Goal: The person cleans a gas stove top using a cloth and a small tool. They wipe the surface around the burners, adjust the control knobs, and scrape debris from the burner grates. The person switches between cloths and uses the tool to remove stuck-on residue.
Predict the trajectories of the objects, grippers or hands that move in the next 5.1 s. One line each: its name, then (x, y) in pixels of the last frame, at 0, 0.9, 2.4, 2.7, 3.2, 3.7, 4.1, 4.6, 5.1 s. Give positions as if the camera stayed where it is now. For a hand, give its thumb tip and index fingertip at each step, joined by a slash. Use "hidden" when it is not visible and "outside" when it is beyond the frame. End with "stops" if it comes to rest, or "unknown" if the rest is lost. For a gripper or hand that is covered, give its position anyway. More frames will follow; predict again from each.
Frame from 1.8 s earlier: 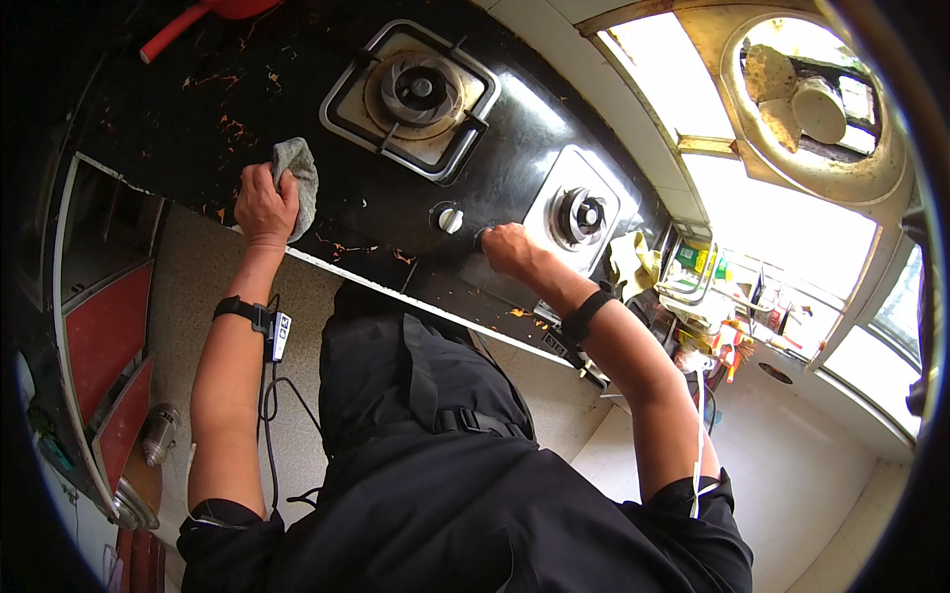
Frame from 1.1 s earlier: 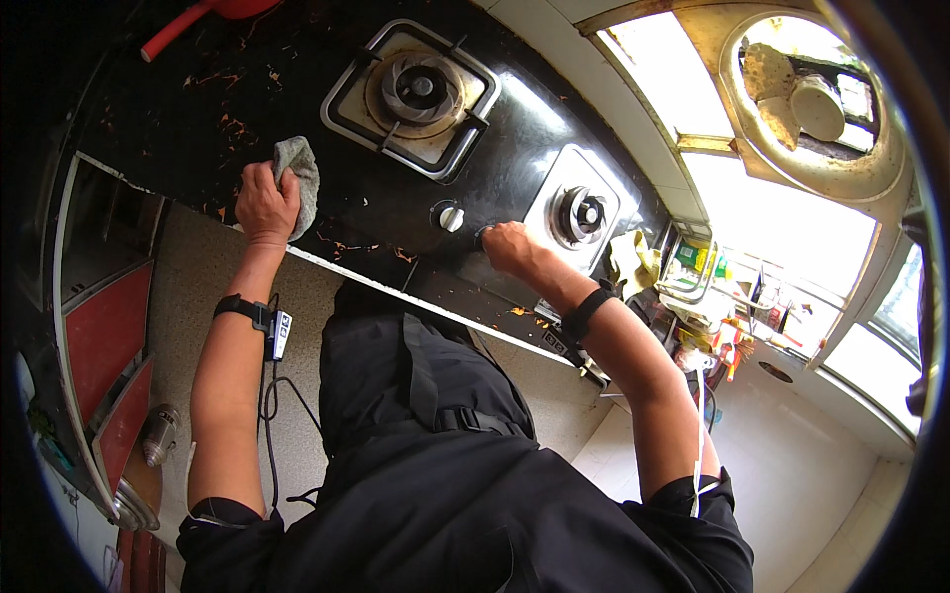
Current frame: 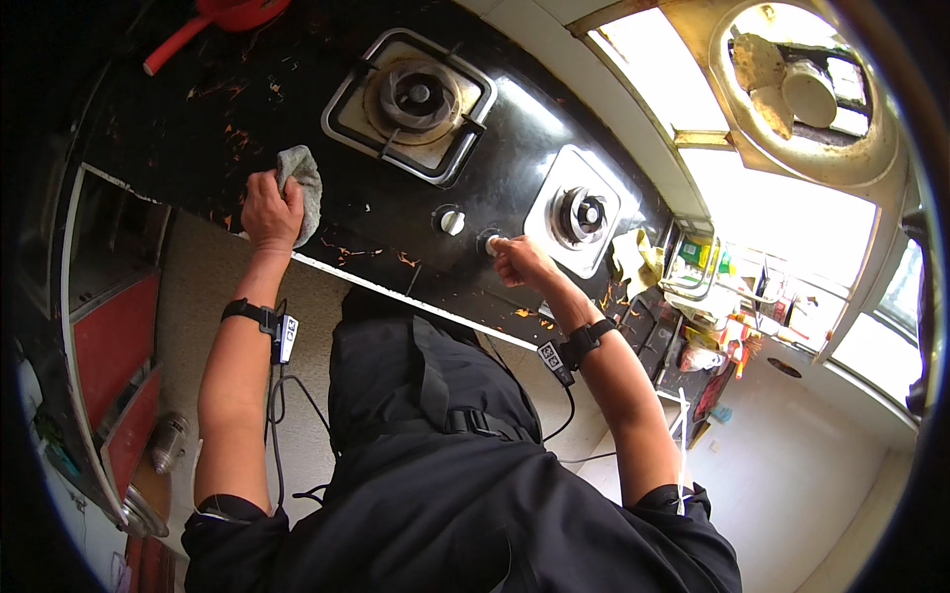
gray cloth: (303, 187) (291, 192) (290, 192) (365, 221) (615, 345) (643, 364) (618, 333) (656, 329) (620, 329)
small round black burner cap: (588, 213) (587, 213) (603, 258) (626, 295) (647, 326) (665, 353) (677, 372) (664, 349) hidden
left hand: (292, 178)/(277, 173) (281, 179)/(265, 174) (275, 177)/(263, 173) (342, 193)/(355, 180) (627, 337)/(626, 313) (655, 352)/(655, 339) (639, 304)/(638, 306) (662, 329)/(661, 308) (632, 319)/(633, 308)
right hand: (492, 242)/(496, 258) (589, 227)/(597, 221) (603, 266)/(594, 252) (615, 298)/(594, 282) (610, 345)/(607, 323) (635, 367)/(638, 347) (654, 372)/(656, 349) (637, 348)/(650, 325) (626, 357)/(640, 337)

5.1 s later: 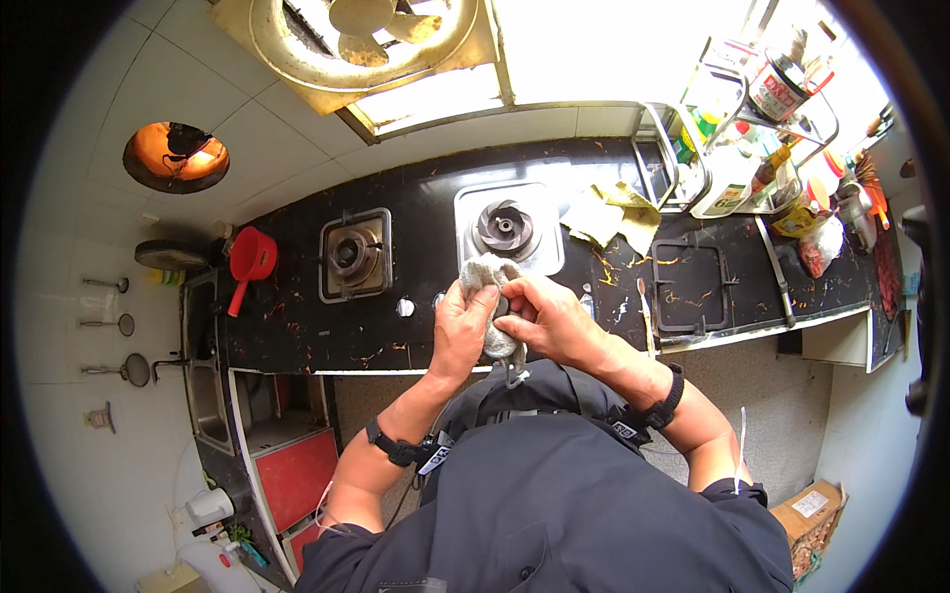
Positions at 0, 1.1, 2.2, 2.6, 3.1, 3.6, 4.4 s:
gray cloth: (493, 304) (489, 289) (492, 281) (478, 273) (492, 276) (493, 291) (489, 279)
left hand: (493, 288)/(497, 277) (468, 287)/(476, 268) (477, 298)/(475, 266) (480, 292)/(476, 265) (490, 303)/(491, 281) (477, 286)/(492, 277) (494, 309)/(489, 277)
right hand: (505, 326)/(511, 297) (533, 271)/(527, 277) (517, 270)/(512, 239) (514, 275)/(500, 275) (507, 291)/(510, 303) (501, 312)/(505, 305) (504, 300)/(508, 310)

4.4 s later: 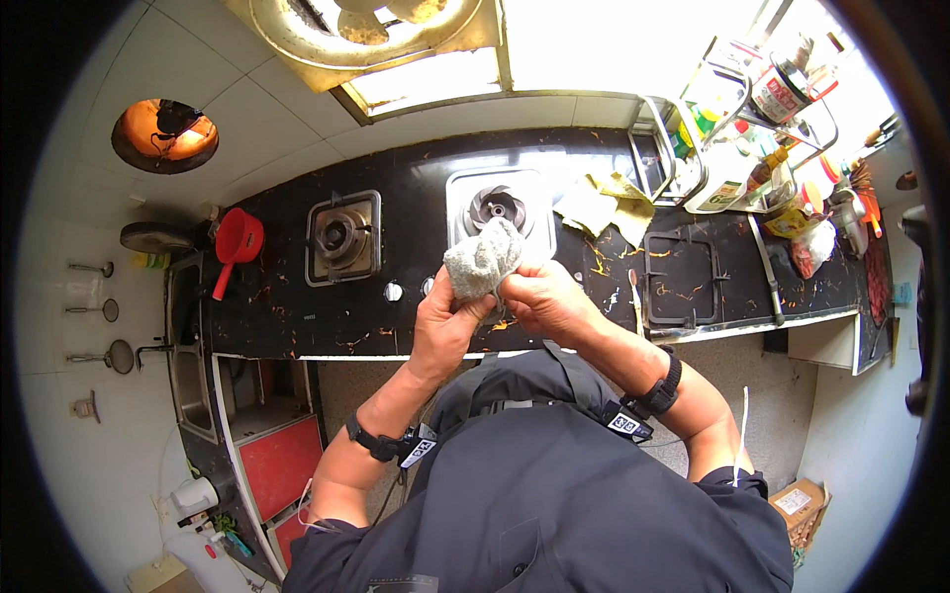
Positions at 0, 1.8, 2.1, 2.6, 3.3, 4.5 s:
gray cloth: (484, 262) (487, 293) (503, 298) (491, 313) (508, 307) (521, 295)
left hand: (488, 294)/(484, 261) (500, 290)/(500, 270) (492, 288)/(488, 261) (477, 260)/(471, 261) (488, 291)/(491, 266) (514, 307)/(517, 278)
right hand: (500, 284)/(503, 295) (524, 272)/(521, 282) (523, 269)/(520, 276) (515, 281)/(514, 289) (510, 277)/(495, 285) (528, 280)/(531, 286)

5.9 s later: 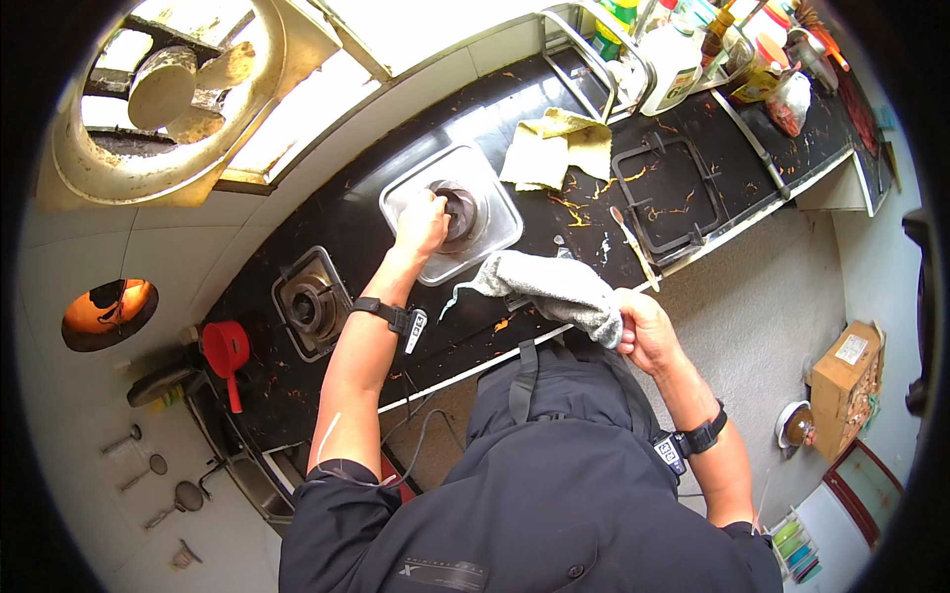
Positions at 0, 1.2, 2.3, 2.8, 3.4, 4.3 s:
gray cloth: (552, 291) (577, 292) (585, 287) (484, 376) (354, 421) (339, 384)
silver stove control knob: (417, 318) (417, 318) (417, 318) (417, 318) (436, 300) (431, 304)
left hand: (446, 219)/(444, 200) (437, 220)/(438, 207) (414, 266)/(401, 245) (473, 380)/(474, 359) (343, 423)/(338, 417) (341, 389)/(339, 394)
right hand: (616, 301)/(611, 310) (633, 308)/(635, 319) (639, 300)/(643, 311) (467, 350)/(468, 355) (443, 302)/(450, 302) (441, 304)/(449, 301)

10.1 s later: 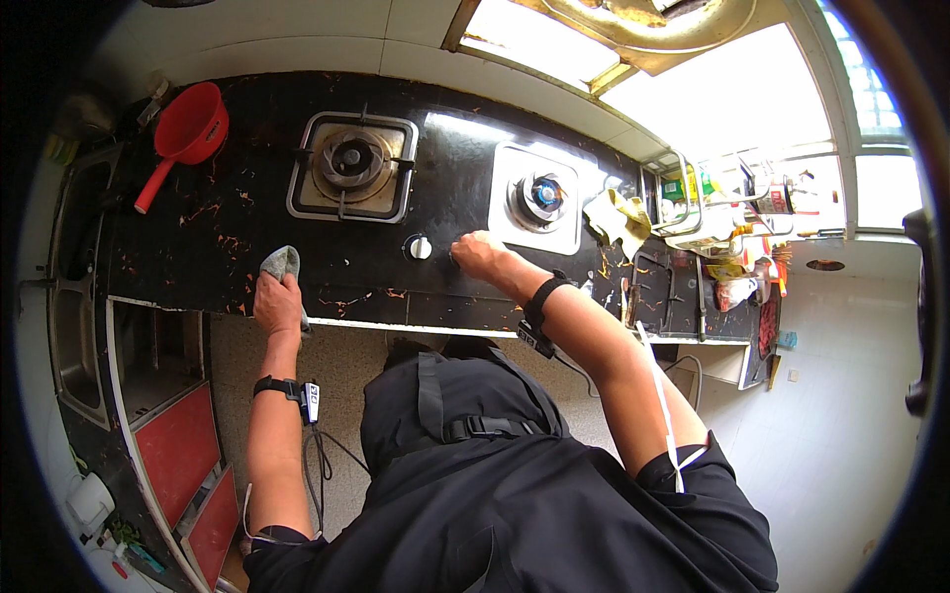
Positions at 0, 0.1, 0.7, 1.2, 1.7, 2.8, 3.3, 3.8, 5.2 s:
gray cloth: (282, 265) (282, 266) (283, 267) (283, 267) (283, 266) (283, 266) (280, 265) (287, 302) (369, 400)
yellow cloth: (617, 219) (617, 219) (617, 219) (617, 219) (617, 219) (617, 219) (617, 219) (617, 219) (578, 244)
left hand: (284, 273)/(270, 274) (284, 273)/(270, 274) (283, 273)/(271, 277) (283, 274)/(271, 277) (283, 273)/(271, 279) (283, 272)/(271, 276) (282, 273)/(269, 277) (285, 301)/(272, 298) (359, 401)/(342, 402)
right hand: (464, 259)/(469, 262) (464, 259)/(468, 262) (465, 260)/(470, 263) (466, 260)/(470, 262) (465, 258)/(469, 261) (468, 255)/(468, 250) (471, 254)/(470, 243) (555, 259)/(558, 257) (571, 242)/(568, 225)

